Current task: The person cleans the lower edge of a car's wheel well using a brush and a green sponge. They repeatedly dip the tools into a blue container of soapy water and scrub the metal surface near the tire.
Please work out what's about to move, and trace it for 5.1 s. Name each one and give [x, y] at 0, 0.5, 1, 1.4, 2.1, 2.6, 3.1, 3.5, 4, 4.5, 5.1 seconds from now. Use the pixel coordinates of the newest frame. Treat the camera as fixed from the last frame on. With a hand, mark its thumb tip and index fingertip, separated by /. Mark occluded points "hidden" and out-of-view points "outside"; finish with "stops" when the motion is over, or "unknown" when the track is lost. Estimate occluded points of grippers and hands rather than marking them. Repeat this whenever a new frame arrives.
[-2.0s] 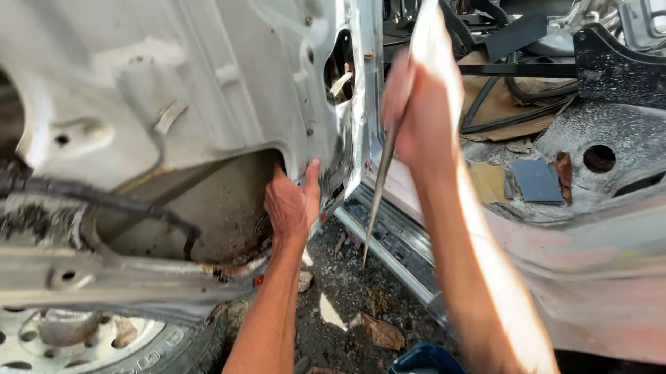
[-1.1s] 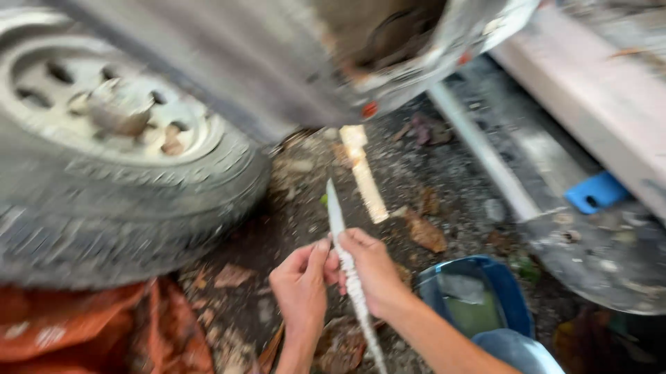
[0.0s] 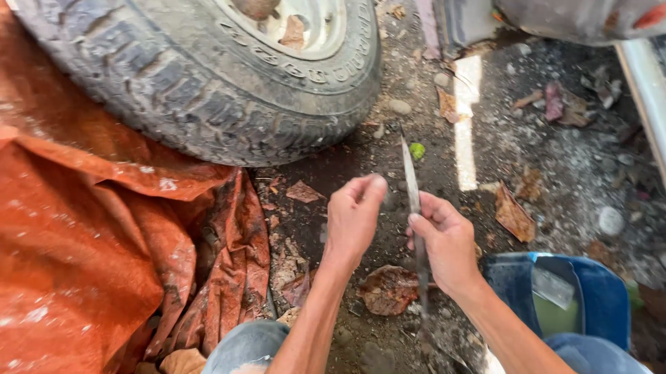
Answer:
long pointed metal file: [418, 234] [453, 232] [480, 234] [511, 263] hidden hidden hidden hidden hidden hidden hidden
sanding block wrapped in dark sandpaper: [553, 287] [553, 287] [553, 287] [553, 287] [522, 279] [506, 275] [520, 260] [553, 220] outside outside outside
stripped silver car door: [552, 19] [552, 19] [552, 19] [552, 19] [552, 19] [552, 19] [552, 19] [552, 19] [552, 19] outside outside
left hand: [383, 183]/[382, 182] [435, 243]/[445, 258] [457, 258]/[449, 258] [455, 256]/[453, 263] [494, 262]/[482, 251] [482, 271]/[478, 256] [500, 247]/[517, 270] [492, 202]/[511, 213] [447, 211]/[436, 205] [434, 41]/[424, 50] [431, 37]/[415, 44]
right hand: [409, 217]/[414, 197] [461, 200]/[457, 184] [478, 211]/[485, 198] [522, 214]/[534, 181] [511, 270]/[523, 264] [490, 292]/[489, 288] [505, 259]/[519, 241] [543, 217]/[580, 220] [634, 71]/outside outside outside

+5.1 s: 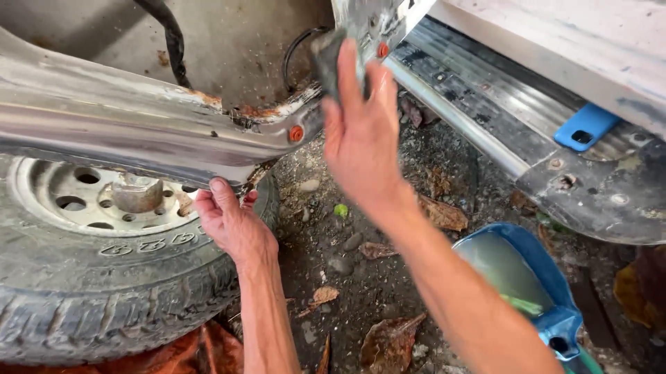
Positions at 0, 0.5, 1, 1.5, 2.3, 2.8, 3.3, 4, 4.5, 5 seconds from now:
sanding block wrapped in dark sandpaper: [333, 64] [328, 96] [327, 128] [357, 90] [343, 126] [372, 71] [366, 93] [356, 87] [336, 97] [301, 112]
stripped silver car door: [187, 83] [197, 99] [209, 95] [205, 109] [221, 95] [221, 103] [218, 99] [208, 97] [201, 97] [193, 112]
left hand: [213, 184]/[218, 185] [218, 180]/[217, 183] [222, 183]/[222, 190] [218, 188]/[218, 192] [230, 181]/[225, 187] [225, 185]/[219, 183] [228, 182]/[222, 187] [227, 184]/[220, 183] [224, 187]/[218, 183] [231, 187]/[224, 182]
right hand: [329, 93]/[344, 48] [332, 115]/[344, 69] [315, 147]/[348, 100] [353, 104]/[381, 63] [330, 147]/[361, 107] [363, 86]/[396, 51] [353, 106]/[384, 68] [351, 92]/[386, 53] [334, 109]/[369, 62] [300, 120]/[323, 76]

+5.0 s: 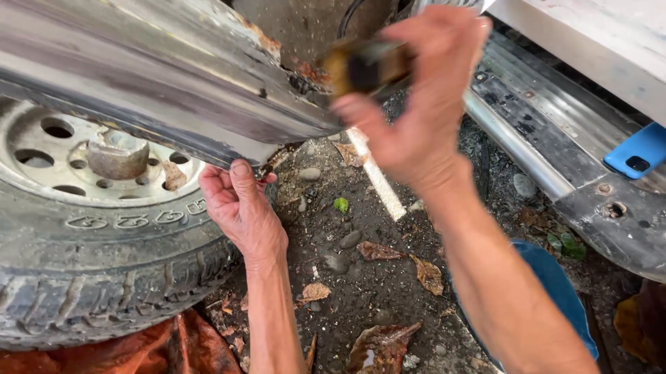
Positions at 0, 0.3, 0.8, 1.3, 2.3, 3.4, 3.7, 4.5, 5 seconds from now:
sanding block wrapped in dark sandpaper: [369, 69] [397, 46] [379, 80] [358, 83] [304, 88] [346, 69] [265, 115] [193, 40] [121, 46]
stripped silver car door: [198, 62] [219, 70] [215, 77] [200, 76] [195, 72] [197, 49] [184, 26] [172, 41] [166, 65]
left hand: [237, 166]/[227, 160] [232, 168]/[220, 162] [229, 170]/[217, 163] [227, 172]/[217, 166] [233, 167]/[222, 158] [230, 168]/[219, 166] [229, 167]/[225, 166] [229, 171]/[217, 161] [213, 175]/[203, 165]
right hand: [354, 85]/[395, 25] [369, 76]/[407, 22] [351, 96]/[387, 53] unknown

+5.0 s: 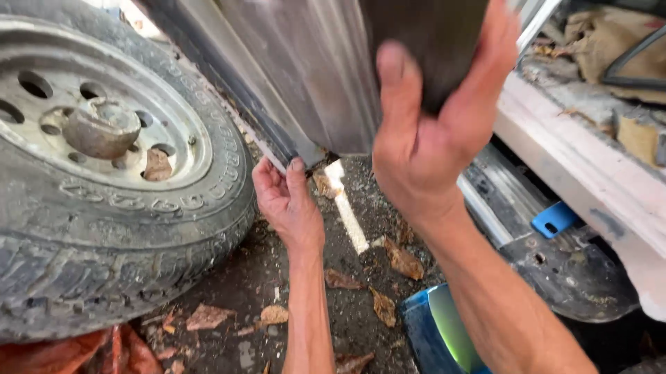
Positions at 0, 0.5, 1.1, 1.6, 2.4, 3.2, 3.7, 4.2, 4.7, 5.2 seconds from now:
sanding block wrapped in dark sandpaper: [429, 44] [419, 109] [455, 54] [484, 287] [431, 313] [376, 258] [382, 264] [375, 267] hidden hidden
blue plastic container: [442, 332] [442, 332] [442, 332] [442, 332] [460, 322] [378, 294] [379, 302] [375, 318] stops
green sponge: [454, 335] [454, 335] [454, 335] [454, 335] hidden hidden hidden [400, 276] outside [455, 130]
stripped silver car door: [312, 57] [338, 53] [329, 74] [359, 95] [281, 32] stops
left hand: [297, 161]/[280, 150] [301, 160]/[283, 150] [301, 157]/[282, 148] [323, 165]/[301, 158] [427, 295]/[422, 294] [395, 269]/[365, 262] [386, 276]/[371, 266] [383, 275]/[366, 277] [379, 295]/[365, 282] [374, 302]/[363, 296]
right hand: [391, 65]/[456, 17] [399, 125]/[434, 91] [417, 45]/[460, 7] [475, 293]/[490, 290] [422, 320]/[426, 311] [379, 284]/[375, 272] [364, 293]/[368, 291] [404, 279]/[403, 278] outside [493, 126]/[491, 108]

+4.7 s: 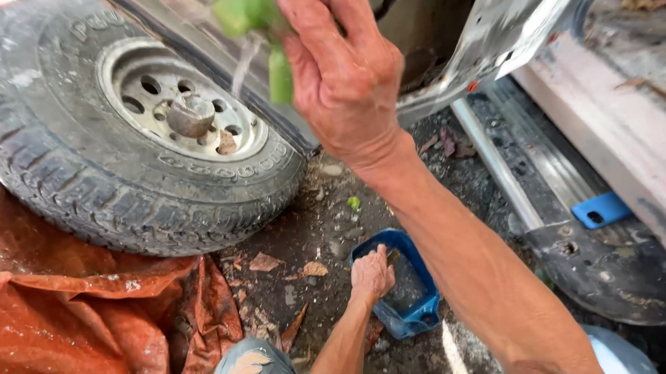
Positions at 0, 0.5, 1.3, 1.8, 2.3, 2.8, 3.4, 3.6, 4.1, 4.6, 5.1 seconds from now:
sanding block wrapped in dark sandpaper: hidden hidden [406, 241] [447, 181] [413, 99] [350, 114] [354, 120] [388, 134] [343, 119] [378, 129] [409, 106]
green sponge: [260, 36] [411, 122] [396, 289] [388, 278] stops
stripped silver car door: [281, 57] [281, 57] [281, 57] [281, 57] [298, 33] [318, 60] [323, 80] [328, 86] [330, 79] [338, 85] [331, 44]
left hand: [390, 267]/[380, 253] [393, 274]/[386, 266] [401, 249]/[395, 233] [351, 173]/[333, 162] [249, 94]/[253, 84] [243, 96]/[262, 107] [250, 100]/[262, 95] [253, 101]/[266, 97] [257, 104]/[274, 104] [253, 104]/[269, 115] [251, 96]/[256, 93]
right hand: [294, 29]/outside [429, 121]/[429, 104] [407, 269]/[403, 273] [434, 185]/[441, 168] [389, 127]/[422, 90] [359, 117]/[361, 98] [369, 124]/[368, 106] [383, 129]/[382, 118] [356, 121]/[358, 112] [372, 122]/[376, 111] [401, 121]/[414, 99]

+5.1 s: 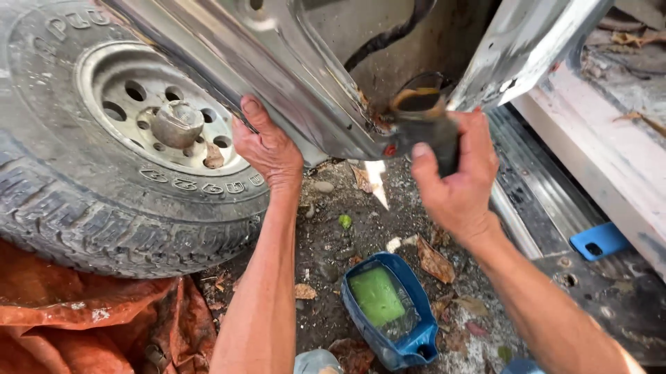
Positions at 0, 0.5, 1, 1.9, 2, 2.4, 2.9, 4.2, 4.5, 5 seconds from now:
sanding block wrapped in dark sandpaper: [425, 127] [323, 73] [367, 73] [353, 113] [360, 116] [326, 59] outside [353, 76] [354, 7] [491, 135]
stripped silver car door: [333, 57] [344, 34] [353, 18] [343, 37] [353, 30] [359, 9] outside [356, 39] [299, 47] [292, 52]
left hand: [250, 107]/[254, 104] [252, 107]/[269, 115] [254, 104]/[265, 113] [256, 109]/[270, 119] [260, 107]/[270, 117] [258, 105]/[272, 124] [264, 109]/[276, 128] [268, 108]/[273, 106] [273, 114]/[281, 115] [268, 124]/[269, 110]
right hand: [415, 142]/[430, 120] [324, 105]/[361, 36] [361, 98]/[394, 35] [347, 128]/[380, 85] [346, 130]/[378, 90] [326, 87]/[355, 35] outside [347, 106]/[380, 51] [347, 69]/outside [468, 142]/[506, 121]

